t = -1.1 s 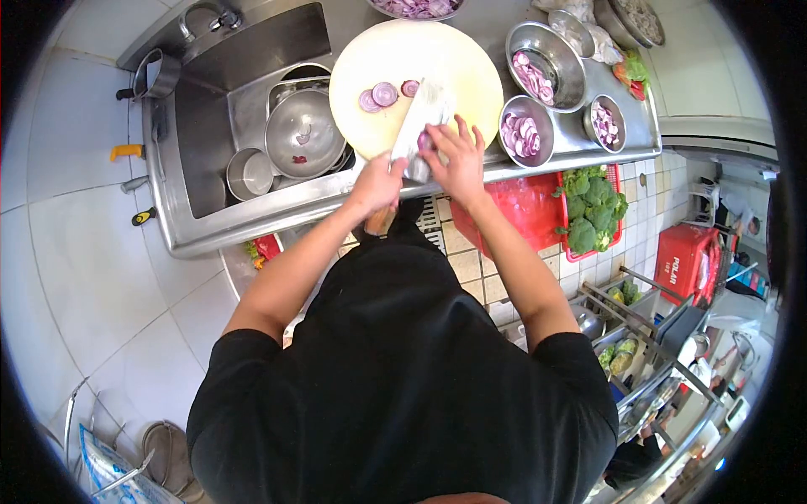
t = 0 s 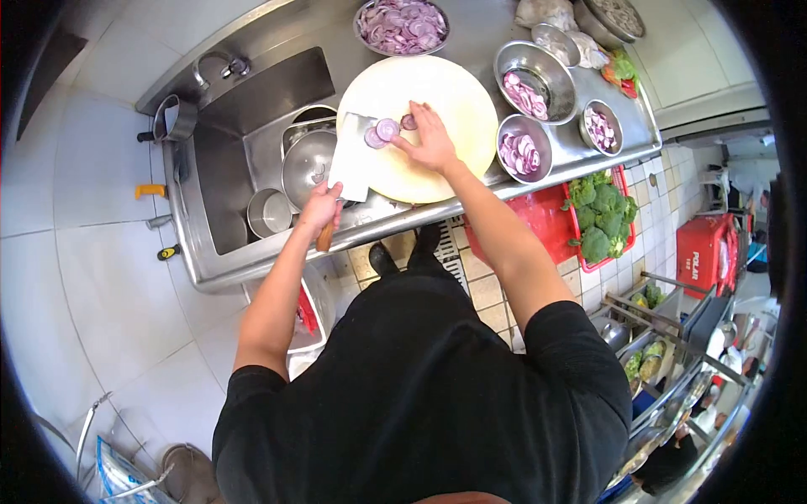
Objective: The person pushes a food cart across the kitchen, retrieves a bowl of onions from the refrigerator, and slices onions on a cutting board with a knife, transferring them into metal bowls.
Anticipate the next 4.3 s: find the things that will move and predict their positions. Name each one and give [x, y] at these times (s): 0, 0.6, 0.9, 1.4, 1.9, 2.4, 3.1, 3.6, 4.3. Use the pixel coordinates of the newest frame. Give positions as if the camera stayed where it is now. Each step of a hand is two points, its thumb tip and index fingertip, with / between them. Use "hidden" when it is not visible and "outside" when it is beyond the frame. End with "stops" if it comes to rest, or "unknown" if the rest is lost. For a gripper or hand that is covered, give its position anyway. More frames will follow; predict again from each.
cleaver with wooden handle: [348, 169] [375, 198] [404, 203] [469, 147] [456, 144] [434, 99] [398, 116] stops
medium steel bowl of onion rounds: [523, 149] [523, 149] [523, 149] [523, 149] [523, 149] [522, 148] [549, 228] [563, 215] [529, 126]
perforated steel colander: [535, 82] [535, 82] [535, 82] [535, 82] [535, 82] [535, 82] [535, 82] [535, 82] [550, 75]
few round red onion slices: [387, 130] [406, 159] [420, 176] [525, 146] hidden hidden hidden hidden hidden
left hand: [341, 182]/[345, 189] [376, 193]/[376, 199] [404, 213]/[403, 222] [464, 160]/[460, 165] [458, 153]/[454, 159] [416, 126]/[418, 121] [497, 177]/[490, 157] [527, 101]/[524, 103] [511, 76]/[511, 74]
right hand: [392, 143]/[413, 101] [410, 169]/[418, 146] [422, 185]/[430, 165] [537, 139]/[555, 134] [546, 138]/[562, 130] [545, 170]/[561, 172] [560, 258]/[569, 252] [583, 239]/[592, 228] [553, 140]/[558, 135]

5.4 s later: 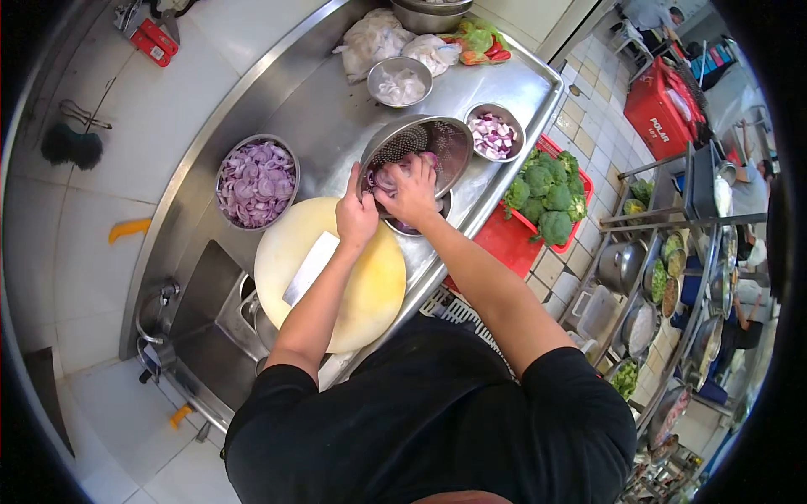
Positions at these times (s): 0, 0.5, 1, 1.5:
medium steel bowl of onion rounds: [414, 217] [414, 217] [414, 217] [413, 199]
perforated steel colander: [417, 156] [427, 158] [408, 142] [195, 279]
pile of red onion rings: [398, 176] [405, 210] hidden hidden
left hand: [366, 193]/[355, 162] [371, 192]/[368, 152] [346, 182]/[340, 141] [214, 315]/[218, 310]
right hand: [376, 191]/[385, 164] [392, 188]/[405, 162] [387, 199]/[396, 173] [434, 207]/[437, 211]

